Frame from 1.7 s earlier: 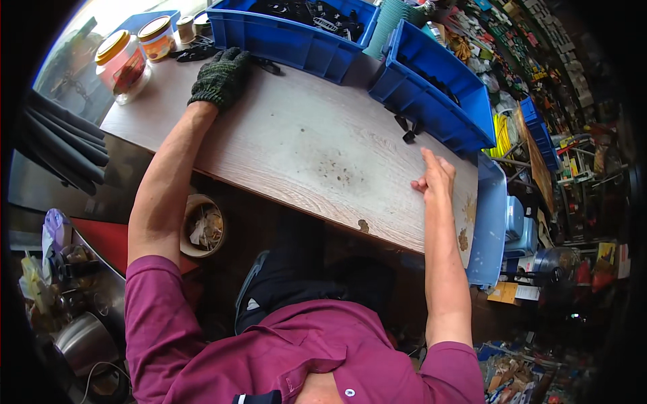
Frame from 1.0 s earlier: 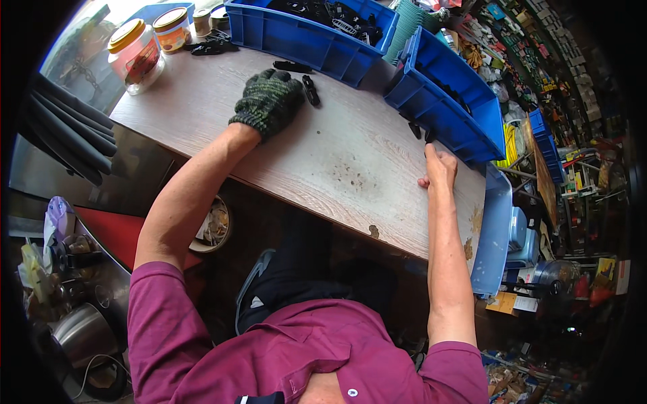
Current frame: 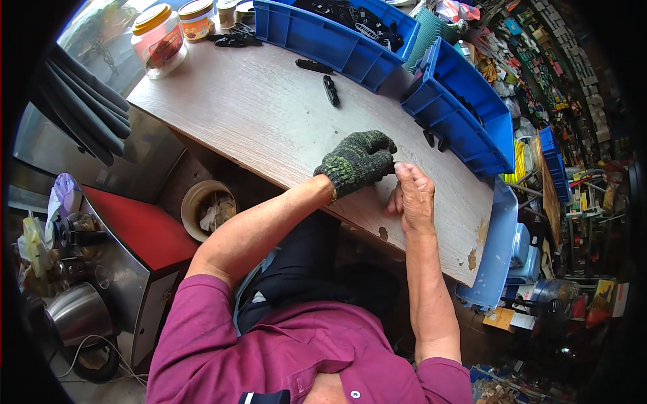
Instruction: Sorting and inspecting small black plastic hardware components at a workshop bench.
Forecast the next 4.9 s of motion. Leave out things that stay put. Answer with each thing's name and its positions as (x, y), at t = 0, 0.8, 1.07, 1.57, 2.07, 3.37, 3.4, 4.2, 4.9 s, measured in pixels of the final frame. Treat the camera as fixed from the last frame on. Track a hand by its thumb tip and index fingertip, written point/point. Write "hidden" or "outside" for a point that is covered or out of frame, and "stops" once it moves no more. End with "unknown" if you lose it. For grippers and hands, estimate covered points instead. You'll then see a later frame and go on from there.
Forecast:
long black plastic part: (331, 91) (361, 122) (402, 176) (404, 176) (416, 180) hidden hidden hidden hidden
long black plastic part: (313, 67) (313, 67) (313, 67) (313, 67) (313, 67) (362, 112) (362, 112) (351, 115) (351, 115)
small black plastic clip: (393, 166) (407, 171) (416, 174) (412, 177) (426, 186) hidden hidden hidden hidden
small black plastic clip: (442, 144) (442, 144) (442, 144) (442, 144) (442, 144) (439, 140) (439, 140) (402, 164) (400, 175)
left hand: (390, 156)/(389, 153) (354, 120)/(350, 110) (388, 175)/(389, 164) (395, 179)/(402, 162) (377, 122)/(369, 99) (355, 116)/(346, 108) (355, 115)/(346, 106) (380, 156)/(398, 136) (386, 175)/(391, 169)
right hand: (400, 164)/(390, 169) (420, 168)/(408, 180) (428, 174)/(415, 185) (422, 171)/(415, 185) (437, 180)/(426, 194) (437, 142)/(442, 148) (437, 142)/(442, 148) (410, 164)/(406, 169) (404, 167)/(394, 178)

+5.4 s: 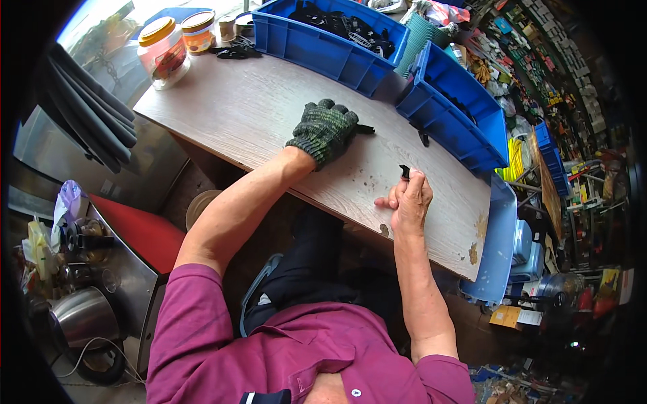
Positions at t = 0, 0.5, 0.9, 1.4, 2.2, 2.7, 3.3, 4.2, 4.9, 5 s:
long black plastic part: (361, 129) (401, 181) (400, 178) (406, 184) hidden hidden hidden hidden hidden hidden
long black plastic part: hidden hidden hidden hidden hidden hidden (308, 131) (342, 142) (361, 146) (361, 146)
small black plastic clip: (425, 138) (425, 138) (425, 138) (425, 138) (425, 138) (425, 138) (425, 138) (402, 156) (378, 176) (380, 177)
left hand: (352, 132)/(350, 124) (393, 172)/(391, 168) (393, 165)/(393, 170) (395, 194)/(399, 171) (263, 48)/(249, 34) (279, 85)/(270, 66) (304, 133)/(306, 114) (333, 145)/(332, 121) (374, 169)/(375, 161) (376, 170)/(376, 164)
right hand: (416, 167)/(404, 180) (424, 174)/(411, 182) (416, 175)/(410, 191) (416, 181)/(411, 194) (492, 211)/(482, 212) (480, 202)/(473, 207) (440, 152)/(441, 160) (409, 157)/(406, 163) (382, 173)/(375, 179) (384, 174)/(377, 177)

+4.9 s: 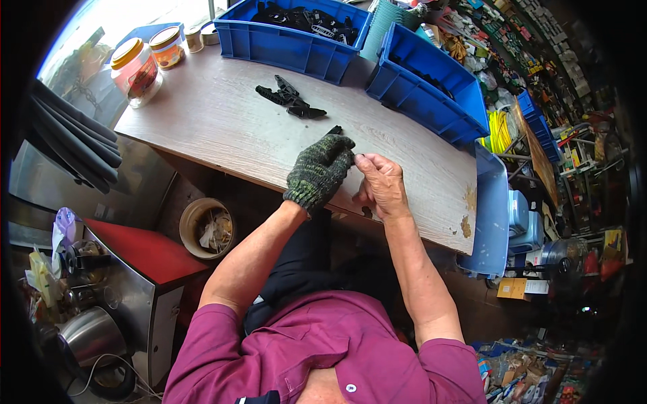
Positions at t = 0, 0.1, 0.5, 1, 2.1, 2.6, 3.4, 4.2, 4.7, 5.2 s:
long black plastic part: (334, 132) (334, 132) (342, 140) (352, 148) (381, 170) (425, 172) (471, 175) hidden hidden hidden
long black plastic part: (306, 112) (306, 112) (306, 112) (306, 112) (306, 112) (306, 112) (315, 110) (331, 124) (336, 124) (337, 132)
small black plastic clip: (353, 159) (355, 159) (365, 162) (381, 162) (387, 169) hidden hidden hidden hidden hidden
small black plastic clip: hidden hidden hidden hidden hidden hidden hidden (405, 116) (396, 111) (376, 129)
left hand: (349, 153)/(350, 145) (351, 154)/(352, 149) (329, 140)/(344, 124) (336, 152)/(338, 142) (373, 168)/(374, 155) (380, 167)/(381, 154) (311, 116)/(306, 106) (328, 131)/(326, 118) (331, 143)/(338, 129) (333, 130)/(337, 109)
right hand: (358, 156)/(353, 163) (360, 156)/(355, 161) (373, 156)/(366, 163) (392, 154)/(383, 167) (399, 159)/(392, 176) (400, 160)/(393, 174) (485, 170)/(473, 179) (392, 110)/(401, 112) (385, 107)/(390, 110) (381, 130)/(381, 136)

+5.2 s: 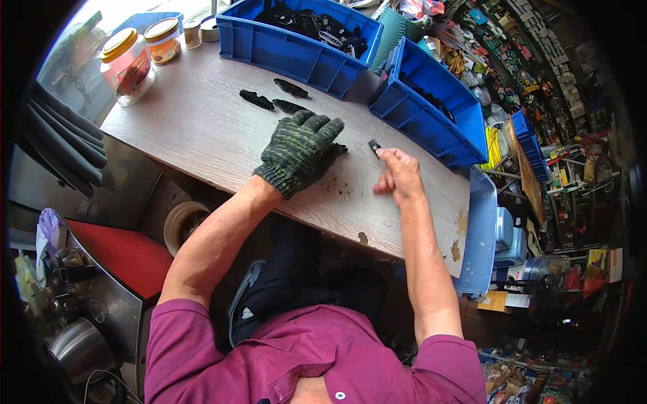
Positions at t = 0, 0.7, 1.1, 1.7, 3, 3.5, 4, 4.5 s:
long black plastic part: (337, 150) (324, 145) (333, 148) (372, 184) (487, 226) hidden hidden hidden
small black plastic clip: (375, 147) (351, 172) (367, 178) (382, 181) hidden hidden hidden hidden
left hand: (333, 148)/(340, 127) (343, 161)/(342, 154) (331, 149)/(322, 132) (361, 187)/(363, 175) (386, 203)/(386, 183) (385, 199)/(384, 179) (264, 259)/(260, 245) (130, 266)/(121, 255)
right hand: (381, 149)/(380, 155) (357, 172)/(351, 174) (378, 171)/(369, 182) (394, 175)/(383, 187) (495, 222)/(485, 221) (459, 219)/(454, 220) (463, 218)/(457, 218) (472, 216)/(467, 216)

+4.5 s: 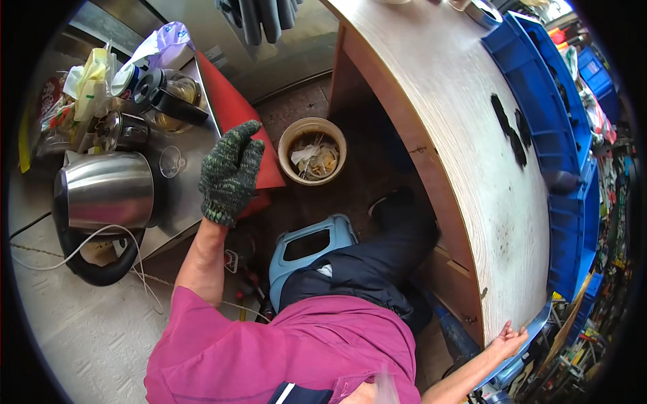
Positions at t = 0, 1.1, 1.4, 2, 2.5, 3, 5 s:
left hand: (256, 145)/(254, 126) (262, 140)/(262, 123) (395, 186)/(403, 170) (569, 231)/(575, 226) (549, 246)/(554, 243) (547, 255)/(554, 247) (570, 244)/(577, 230)
right hand: (526, 329)/(522, 325) (519, 326)/(516, 324) (522, 319)/(517, 317) (518, 321)/(516, 317) (530, 319)/(524, 314) (565, 296)/(560, 294) (560, 288)/(558, 286)

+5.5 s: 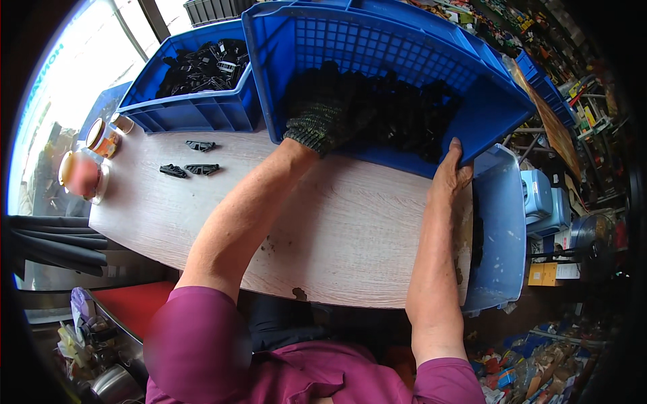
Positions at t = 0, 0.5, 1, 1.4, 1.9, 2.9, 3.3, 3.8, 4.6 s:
blue plastic crate of small black clips: (379, 83) (387, 85) (384, 77) (384, 79) (385, 78) (381, 75) (381, 71) stops
left hand: (367, 107)/(357, 80) (372, 107)/(359, 82) (372, 145)/(367, 113) (361, 103)/(347, 90) (366, 130)/(356, 113) (393, 140)/(383, 121) (444, 137)/(443, 117) (402, 149)/(404, 137) (405, 133)/(401, 121)

